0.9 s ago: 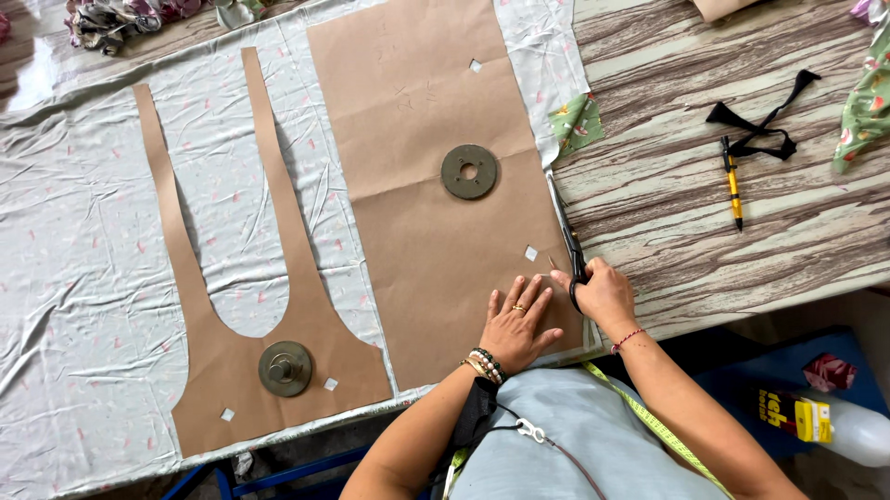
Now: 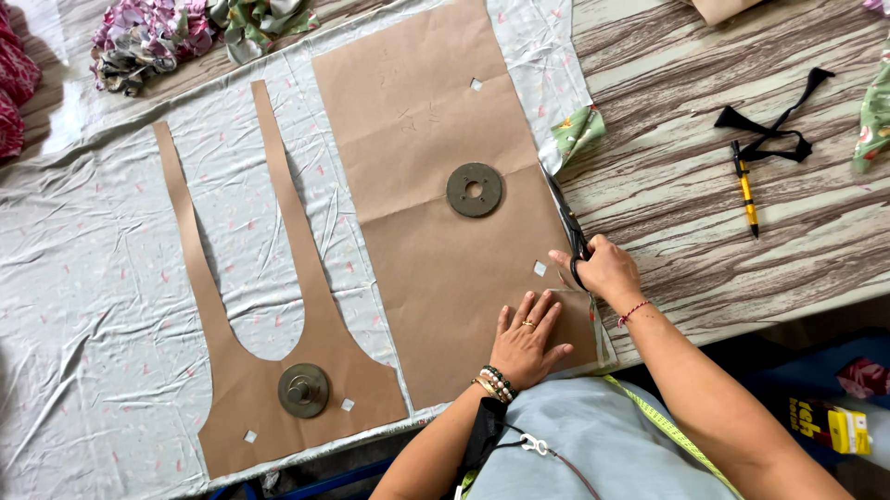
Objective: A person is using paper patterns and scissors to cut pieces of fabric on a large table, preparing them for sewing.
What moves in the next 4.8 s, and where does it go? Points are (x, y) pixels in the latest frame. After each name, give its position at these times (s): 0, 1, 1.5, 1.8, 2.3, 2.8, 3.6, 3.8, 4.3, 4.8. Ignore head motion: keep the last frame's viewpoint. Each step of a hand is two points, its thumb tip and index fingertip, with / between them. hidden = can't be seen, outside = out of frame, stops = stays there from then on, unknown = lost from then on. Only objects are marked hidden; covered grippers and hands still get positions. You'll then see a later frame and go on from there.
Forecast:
black fabric scissors: (572, 228) (565, 199) (560, 185) (556, 178) (549, 162) (543, 148) (533, 117) (529, 113) (525, 103) (515, 84)
right hand: (556, 253)/(588, 261) (542, 217)/(580, 230) (538, 204)/(580, 215) (536, 199)/(578, 209) (527, 182)/(569, 189) (520, 164)/(563, 169) (507, 132)/(544, 141) (506, 128)/(540, 139) (505, 119)/(528, 126) (496, 99)/(525, 109)

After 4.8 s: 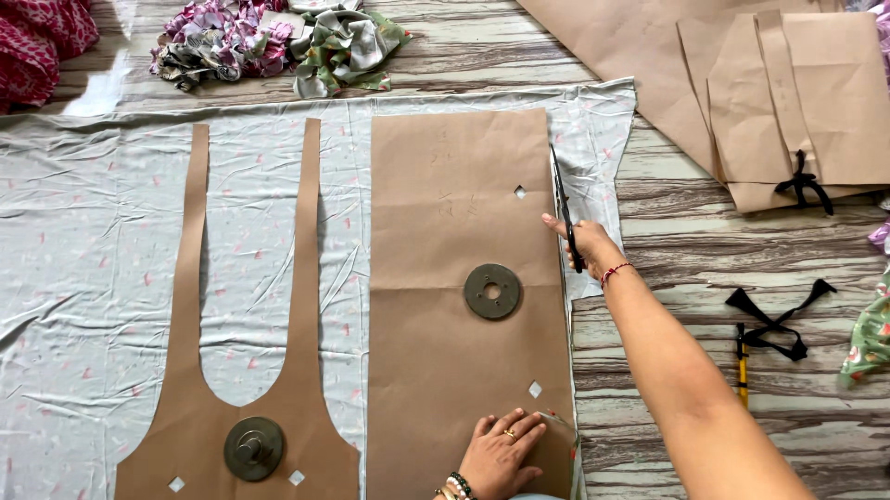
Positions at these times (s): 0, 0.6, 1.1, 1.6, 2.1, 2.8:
black fabric scissors: (565, 210) (564, 193) (565, 181) (563, 167) (559, 157) (556, 139)
left hand: (539, 471)/(543, 424) (540, 459)/(543, 419) (543, 454)/(543, 414) (545, 451)/(541, 412) stops
right hand: (543, 218)/(566, 234) (542, 201)/(565, 215) (542, 183)/(557, 200) (540, 171)/(561, 188) (537, 161)/(551, 176) (536, 145)/(554, 160)

